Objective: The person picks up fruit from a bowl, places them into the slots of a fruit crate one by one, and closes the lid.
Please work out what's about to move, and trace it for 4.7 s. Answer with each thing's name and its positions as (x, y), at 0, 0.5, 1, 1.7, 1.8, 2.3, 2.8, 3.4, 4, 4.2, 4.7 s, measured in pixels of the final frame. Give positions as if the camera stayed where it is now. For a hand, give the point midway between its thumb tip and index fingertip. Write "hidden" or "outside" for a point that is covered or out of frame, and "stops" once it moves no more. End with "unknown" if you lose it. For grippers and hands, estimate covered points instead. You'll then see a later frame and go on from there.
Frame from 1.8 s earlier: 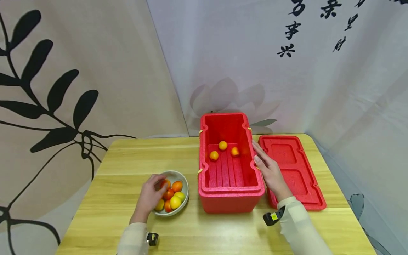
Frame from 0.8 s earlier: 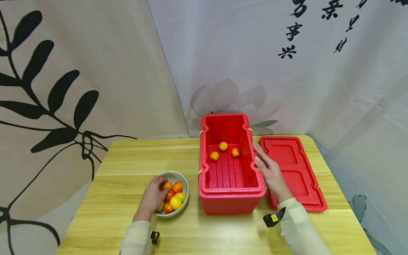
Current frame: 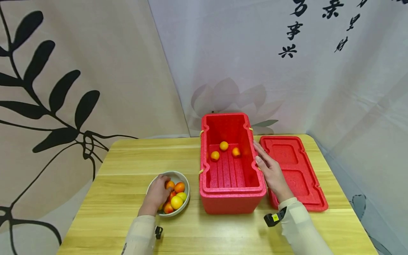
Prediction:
small orange fruit: (170, 185) (170, 183) (168, 175) (171, 163) (172, 162) (176, 155) (186, 148) (191, 141) (198, 135) (200, 134) (203, 129)
left hand: (168, 184) (168, 182) (165, 175) (168, 164) (168, 162) (173, 156) (183, 149) (188, 141) (195, 135) (196, 135) (200, 129)

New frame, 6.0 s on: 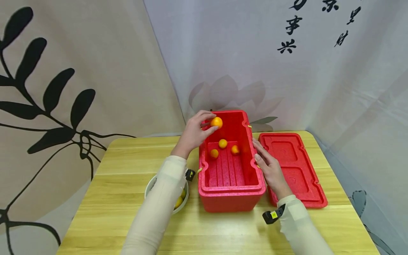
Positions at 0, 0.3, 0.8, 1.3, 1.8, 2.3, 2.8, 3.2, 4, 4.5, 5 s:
small orange fruit: (217, 123) (218, 123) (222, 124) (233, 156) (233, 156) hidden hidden hidden hidden hidden hidden
left hand: (213, 123) (216, 123) (219, 124) (217, 125) (210, 128) (198, 136) (183, 150) (177, 163) (177, 181) (177, 185) (174, 185)

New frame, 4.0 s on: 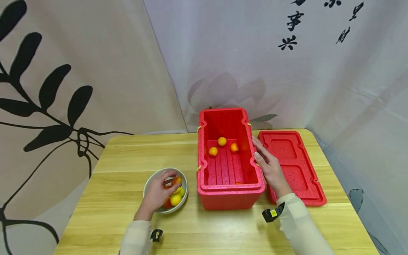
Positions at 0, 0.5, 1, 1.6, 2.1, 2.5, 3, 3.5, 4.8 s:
red-orange peach: (177, 181) (177, 181) (177, 181) (174, 183) (174, 183) (174, 183) (174, 182) (173, 177) (174, 158)
left hand: (175, 179) (176, 184) (173, 184) (171, 183) (172, 183) (171, 184) (171, 182) (170, 179) (171, 159)

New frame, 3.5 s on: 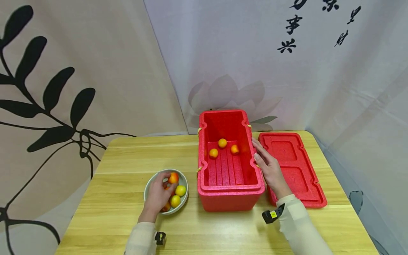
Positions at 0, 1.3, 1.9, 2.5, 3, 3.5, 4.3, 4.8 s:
red-orange peach: (173, 178) (175, 159) (179, 153) (186, 139) (196, 133) (202, 130) (210, 128) (210, 127)
left hand: (170, 180) (172, 160) (176, 152) (184, 140) (194, 133) (202, 130) (211, 129) (213, 129)

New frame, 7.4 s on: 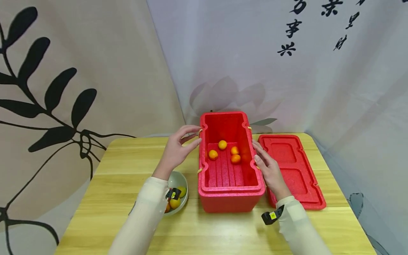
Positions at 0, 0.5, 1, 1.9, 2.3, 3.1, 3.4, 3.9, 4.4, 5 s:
small yellow lemon: (182, 191) (182, 191) (182, 191) (182, 191) (182, 191) (181, 190) (180, 191) (179, 189) (179, 184) (175, 172)
left hand: (197, 135) (177, 144) (163, 156) (167, 184) (173, 188) (180, 190) (180, 191) (180, 190) (180, 184) (175, 172)

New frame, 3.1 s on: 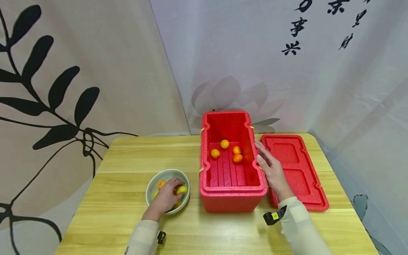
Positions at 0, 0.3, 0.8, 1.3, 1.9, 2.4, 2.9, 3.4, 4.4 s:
small yellow lemon: (182, 190) (182, 190) (181, 189) (180, 183) (177, 172) (181, 163) (185, 153) (191, 144) (205, 134)
left hand: (182, 190) (182, 190) (182, 189) (181, 183) (177, 171) (181, 161) (185, 152) (191, 144) (205, 133)

